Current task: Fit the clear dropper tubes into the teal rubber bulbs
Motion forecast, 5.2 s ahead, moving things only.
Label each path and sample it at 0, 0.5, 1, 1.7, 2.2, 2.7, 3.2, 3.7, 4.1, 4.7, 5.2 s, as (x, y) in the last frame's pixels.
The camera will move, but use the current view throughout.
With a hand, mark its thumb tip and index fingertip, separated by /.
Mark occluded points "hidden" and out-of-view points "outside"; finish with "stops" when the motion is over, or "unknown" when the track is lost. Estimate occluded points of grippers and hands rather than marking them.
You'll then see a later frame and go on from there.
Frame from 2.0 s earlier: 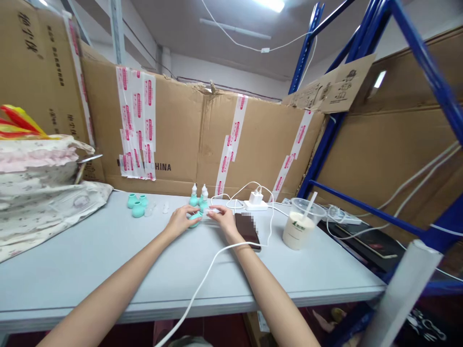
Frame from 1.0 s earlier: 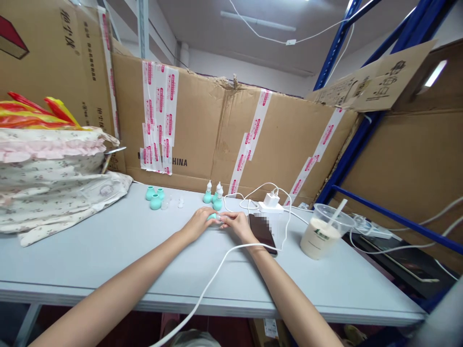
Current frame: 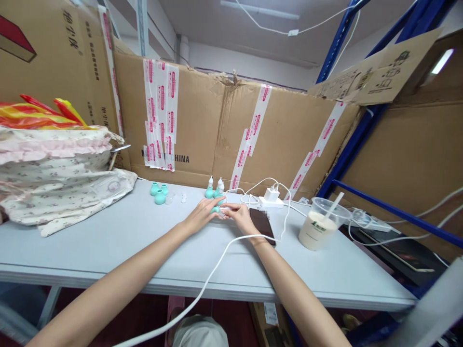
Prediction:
teal rubber bulb: (216, 209) (217, 209) (215, 202) (219, 205) (211, 218) (204, 218) (211, 199) stops
clear dropper tube with white tip: (222, 213) (223, 211) (214, 188) (222, 194) (212, 206) (199, 204) (207, 186) stops
left hand: (221, 216)/(227, 199) (223, 214)/(220, 211) (213, 192)/(220, 191) (209, 189)/(215, 187) (217, 199)/(218, 197) (194, 186)/(197, 184) (148, 188)/(154, 182) (145, 190)/(152, 183) (145, 190)/(152, 183) (166, 180)/(169, 179) (165, 175)/(165, 173)
right hand: (221, 211)/(219, 207) (221, 209)/(220, 206) (220, 204)/(221, 194) (218, 210)/(218, 204) (213, 217)/(213, 213) (210, 205)/(211, 200) (212, 188)/(213, 185) (205, 187)/(205, 180) (185, 197)/(185, 195) (183, 187)/(184, 189) (181, 186)/(181, 185)

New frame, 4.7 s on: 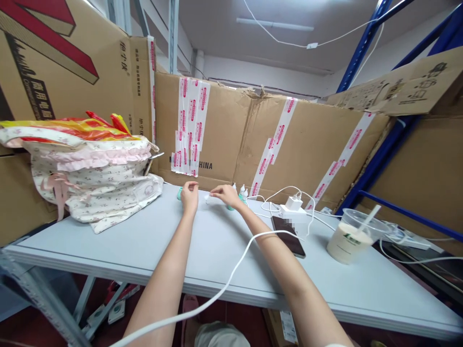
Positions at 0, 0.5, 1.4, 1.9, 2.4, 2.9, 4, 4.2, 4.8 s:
small white dropper tip: hidden (191, 181) (228, 198) (234, 203) (237, 203) (239, 203) (243, 212) (244, 207) (247, 198)
left hand: (195, 185)/(198, 184) (196, 181)/(195, 179) (225, 201)/(228, 203) (232, 206)/(232, 209) (234, 205)/(233, 207) (234, 205)/(231, 207) (236, 213)/(237, 216) (240, 209)/(239, 211) (238, 199)/(247, 194)
right hand: (211, 193)/(211, 194) (208, 192)/(207, 191) (235, 198)/(234, 198) (239, 202)/(235, 203) (240, 201)/(238, 200) (242, 203)/(240, 201) (246, 212)/(242, 212) (248, 205)/(244, 206) (249, 199)/(243, 195)

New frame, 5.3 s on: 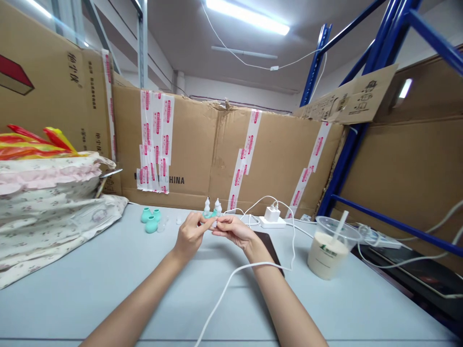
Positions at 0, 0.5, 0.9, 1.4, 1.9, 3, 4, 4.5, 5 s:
clear dropper tube with white tip: (163, 226) (163, 226) (163, 226) (163, 226) hidden hidden (144, 199) (197, 210) (210, 229)
small white dropper tip: (214, 225) (217, 228) (215, 224) (210, 223) (227, 235) stops
left hand: (205, 223)/(219, 217) (210, 225)/(225, 221) (207, 222)/(220, 215) (208, 216)/(215, 207) (150, 202)/(153, 198) (146, 206)/(148, 200) (152, 197)/(150, 197) (197, 212)/(201, 212) (213, 227)/(217, 221)
right hand: (217, 226)/(213, 223) (218, 228)/(216, 226) (215, 223)/(214, 220) (215, 215)/(209, 215) (226, 239)/(228, 234) (162, 219)/(166, 215) (166, 225)/(168, 225) (206, 211)/(206, 210) (216, 226)/(216, 224)

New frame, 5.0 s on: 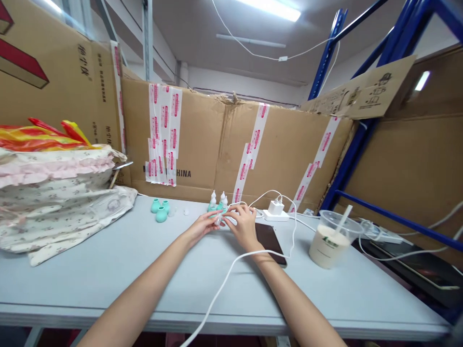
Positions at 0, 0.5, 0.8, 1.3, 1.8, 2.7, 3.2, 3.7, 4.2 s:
clear dropper tube with white tip: (218, 219) (219, 223) (221, 223) (214, 215) (217, 220) (224, 217) (226, 220) (227, 224) (230, 218)
small white dropper tip: (233, 229) (233, 229) (233, 229) (233, 229) (233, 219) (229, 218) (229, 222) hidden hidden
left hand: (220, 217)/(223, 212) (223, 218)/(226, 215) (223, 219)/(228, 217) (215, 210)/(219, 208) (219, 214)/(225, 215) (226, 219)/(228, 220) (224, 222)/(228, 220) (226, 227)/(230, 224) (161, 200)/(151, 197)
right hand: (224, 217)/(223, 215) (224, 219)/(221, 217) (224, 219)/(221, 216) (233, 232)/(233, 226) (232, 222)/(233, 219) (230, 215)/(230, 214) (228, 221)/(227, 220) (224, 224)/(222, 217) (230, 216)/(228, 213)

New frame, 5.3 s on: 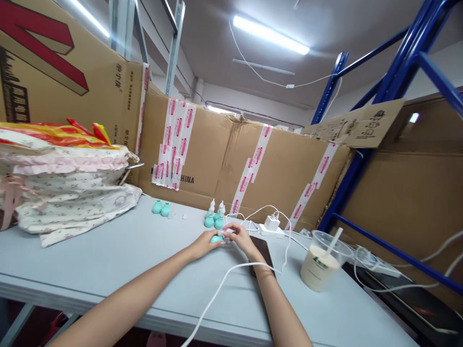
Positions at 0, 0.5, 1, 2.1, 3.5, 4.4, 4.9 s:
teal rubber bulb: (216, 239) (215, 229) hidden (216, 230) (216, 223) (225, 227) (220, 231)
clear dropper tube with white tip: (226, 235) (223, 230) (222, 235) (224, 222) (220, 208) (225, 217) (223, 219)
left hand: (225, 242)/(226, 236) (221, 232)/(221, 230) unknown
right hand: (225, 231)/(224, 228) (223, 232)/(225, 228) (221, 235)/(224, 236) (231, 222)/(231, 216) (224, 224)/(224, 213) (222, 229)/(225, 223) (221, 230)/(223, 224)

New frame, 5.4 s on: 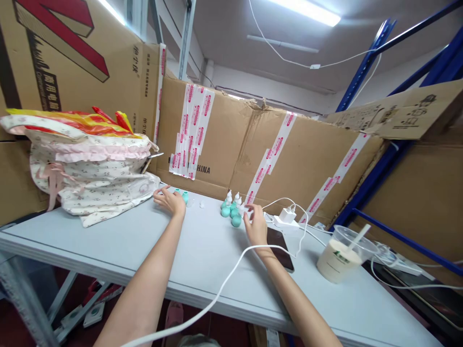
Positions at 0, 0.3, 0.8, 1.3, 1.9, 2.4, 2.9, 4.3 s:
clear dropper tube with white tip: hidden hidden (194, 191) (189, 191) (189, 191) (205, 198) (223, 213) (226, 210)
left hand: (175, 194)/(171, 188) (173, 195)/(170, 190) (191, 187)/(193, 189) (183, 181)/(192, 190) (186, 181)/(191, 190) (206, 190)/(208, 198) (225, 204)/(225, 210) (229, 201)/(226, 208)
right hand: (244, 214)/(243, 206) (196, 205)/(194, 198) (195, 189)/(195, 189) (194, 202)/(198, 202) (198, 202)/(197, 204) (219, 198)/(217, 197) (228, 208)/(226, 204) (232, 207)/(229, 200)

